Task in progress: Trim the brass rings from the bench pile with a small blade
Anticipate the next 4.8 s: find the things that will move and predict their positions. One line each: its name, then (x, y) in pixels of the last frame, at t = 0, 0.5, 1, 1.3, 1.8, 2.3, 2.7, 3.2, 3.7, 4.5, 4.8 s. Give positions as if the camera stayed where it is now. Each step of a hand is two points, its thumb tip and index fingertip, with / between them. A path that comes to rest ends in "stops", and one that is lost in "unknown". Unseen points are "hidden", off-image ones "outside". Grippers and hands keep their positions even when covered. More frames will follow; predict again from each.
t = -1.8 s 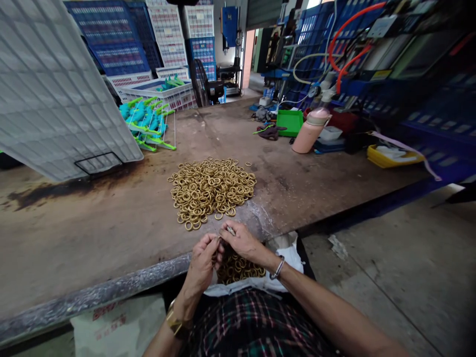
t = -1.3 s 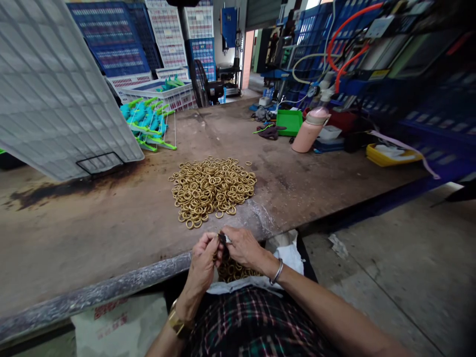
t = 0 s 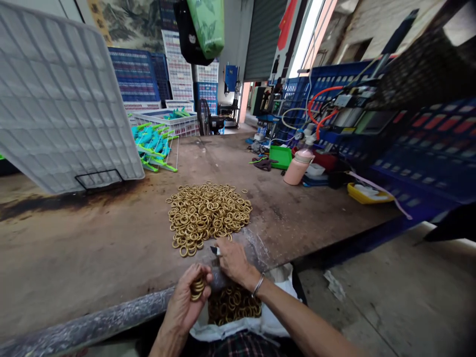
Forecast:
small trimming blade: (216, 251) (227, 256) (227, 254) (228, 252) (230, 252) (230, 259) (222, 275) (236, 238) (236, 235) (237, 272) (231, 272)
small stack of brass rings: (197, 290) (200, 286) (202, 282) (212, 285) (217, 290) (213, 291) (219, 304) (225, 319) hidden hidden hidden
left hand: (203, 265)/(202, 268) (216, 260)/(216, 262) (213, 259)/(211, 262) (219, 263)/(219, 264) (222, 265)/(222, 270) (219, 265)/(220, 269) (219, 268)/(219, 279) (231, 290)/(233, 299) (225, 291)/(224, 294) (221, 279)/(217, 275) (217, 278)/(216, 286)
right hand: (222, 251)/(217, 248) (217, 261)/(220, 265) (216, 255)/(214, 262) (218, 253)/(220, 262) (221, 255)/(222, 264) (228, 262)/(220, 260) (227, 273)/(220, 272) (235, 239)/(235, 237) (237, 237)/(235, 232) (229, 272)/(223, 274) (222, 272)/(218, 276)

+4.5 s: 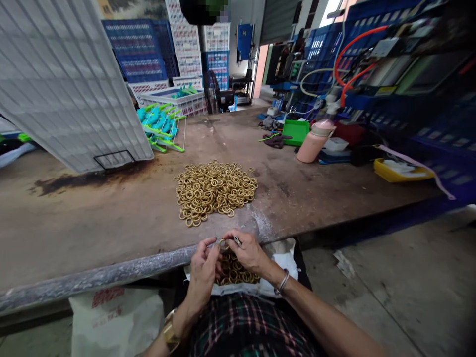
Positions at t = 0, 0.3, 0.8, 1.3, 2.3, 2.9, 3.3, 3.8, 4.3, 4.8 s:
small trimming blade: (237, 241) (230, 241) (226, 240) (224, 248) (207, 221) (221, 213) (228, 229) (232, 225) (229, 229) (228, 232)
brass ring: (223, 245) (217, 245) (215, 247) (216, 245) (198, 250) (194, 253) hidden hidden hidden hidden
brass ring: hidden hidden hidden hidden hidden (215, 213) (217, 232) (218, 232) (218, 239) (215, 236)
left hand: (220, 245)/(218, 243) (217, 245)/(217, 252) (215, 247)/(217, 252) (214, 245)/(215, 254) (196, 245)/(199, 251) (197, 233)/(199, 236) (216, 230)/(217, 232) (218, 232)/(217, 234) (217, 235)/(217, 242) (213, 236)/(213, 243)
right hand: (229, 241)/(223, 242) (221, 240)/(219, 244) (216, 240)/(217, 248) (223, 249)/(220, 254) (209, 222)/(204, 216) (214, 213)/(213, 215) (217, 230)/(221, 238) (221, 226)/(224, 233) (220, 232)/(222, 237) (220, 231)/(219, 239)

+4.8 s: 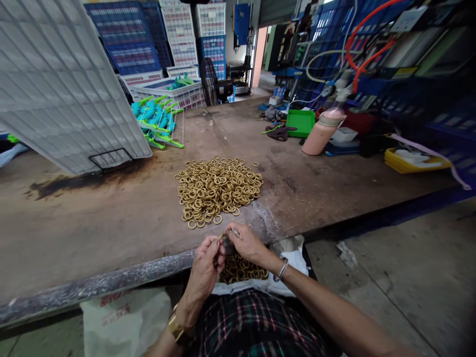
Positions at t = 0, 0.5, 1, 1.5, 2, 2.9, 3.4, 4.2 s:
small trimming blade: (234, 232) (225, 243) (224, 242) (224, 242) (223, 243) (222, 219) (233, 217) (235, 220)
brass ring: (222, 237) (220, 237) (220, 236) (219, 238) (218, 237) (207, 251) hidden hidden
left hand: (220, 239)/(220, 245) (218, 238)/(219, 246) (218, 238)/(219, 247) (217, 238)/(219, 247) (216, 239)/(217, 248) (206, 237)/(206, 239) unknown
right hand: (227, 232)/(226, 239) (228, 243)/(223, 242) (229, 242)/(224, 240) (230, 242)/(224, 239) (227, 243)/(223, 240) (223, 220)/(222, 215) (224, 224)/(224, 225) (226, 222)/(227, 232)

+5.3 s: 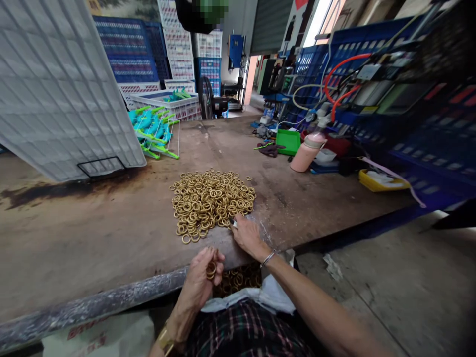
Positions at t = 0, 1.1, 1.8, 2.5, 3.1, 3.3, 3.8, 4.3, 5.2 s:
small trimming blade: (234, 223) (233, 239) (227, 241) (227, 247) (223, 254) (219, 249) (204, 239) (230, 230) (226, 236)
brass ring: hidden (221, 246) (217, 248) (217, 247) (216, 251) (216, 258) (193, 269) hidden hidden
left hand: (215, 247)/(216, 256) (215, 243)/(214, 250) (217, 248)/(217, 255) (216, 249)/(215, 255) (215, 252)/(213, 262) (215, 261)/(213, 272) (195, 256)/(194, 259) (203, 243)/(202, 251) (216, 247)/(216, 248)
right hand: (235, 225)/(235, 222) (225, 240)/(223, 244) (218, 241)/(221, 250) (223, 246)/(221, 252) (225, 257)/(219, 256) (224, 252)/(220, 252) (209, 239)/(204, 235) (217, 229)/(218, 237) (216, 236)/(218, 244)

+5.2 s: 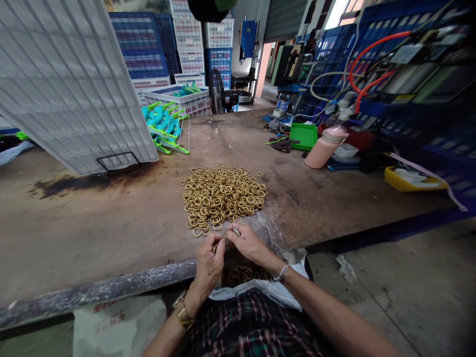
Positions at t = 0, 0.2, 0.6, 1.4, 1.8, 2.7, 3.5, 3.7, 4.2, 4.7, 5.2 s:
small trimming blade: (236, 231) (236, 231) (234, 233) (235, 229) (234, 232) (230, 230) (233, 231) (230, 235) stops
brass ring: (225, 237) (225, 237) (224, 238) (222, 239) (221, 240) (216, 242) hidden hidden hidden hidden hidden
brass ring: hidden hidden hidden hidden hidden hidden (223, 232) (222, 234) (222, 239) (222, 239) (223, 242)
left hand: (226, 241)/(227, 243) (225, 239)/(226, 239) (224, 238)/(224, 245) (221, 241)/(220, 244) (221, 241)/(220, 246) (214, 243)/(213, 250) (214, 238)/(213, 239) (218, 236)/(219, 238) (223, 239)/(223, 244) (222, 240)/(221, 245) (224, 243)/(222, 250)
right hand: (226, 231)/(228, 239) (227, 231)/(228, 239) (225, 233)/(225, 240) (226, 231)/(229, 240) (225, 233)/(228, 241) (234, 233)/(230, 230) (227, 229)/(225, 230) (227, 234)/(224, 232) (223, 232)/(223, 237) (230, 240)/(226, 241) (235, 241)/(231, 238)

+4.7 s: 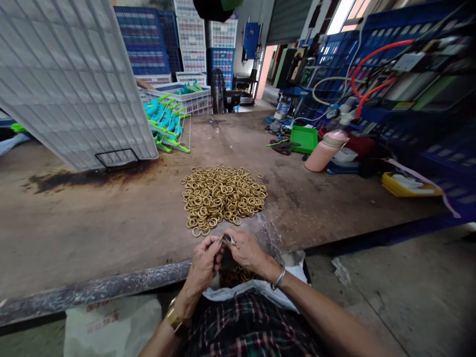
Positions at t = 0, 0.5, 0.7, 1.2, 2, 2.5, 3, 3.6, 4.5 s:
small trimming blade: (230, 240) (229, 238) (241, 229) (237, 223) (271, 198) (263, 173) (276, 187) (253, 246) (248, 244)
brass ring: (222, 239) (224, 243) (235, 261) hidden hidden hidden hidden hidden hidden
brass ring: (260, 176) (260, 176) (260, 176) (260, 176) (260, 176) (265, 182) (272, 190) (246, 259) (239, 251)
left hand: (222, 240)/(221, 245) (224, 244)/(222, 251) (237, 261)/(232, 270) (236, 270)/(234, 271) unknown
right hand: (230, 240)/(225, 241) (235, 242)/(230, 238) (243, 230)/(239, 227) (240, 225)/(237, 221) (267, 197)/(264, 197) (261, 174)/(263, 173) (274, 189)/(273, 190) (243, 256)/(247, 254) (241, 244)/(241, 252)

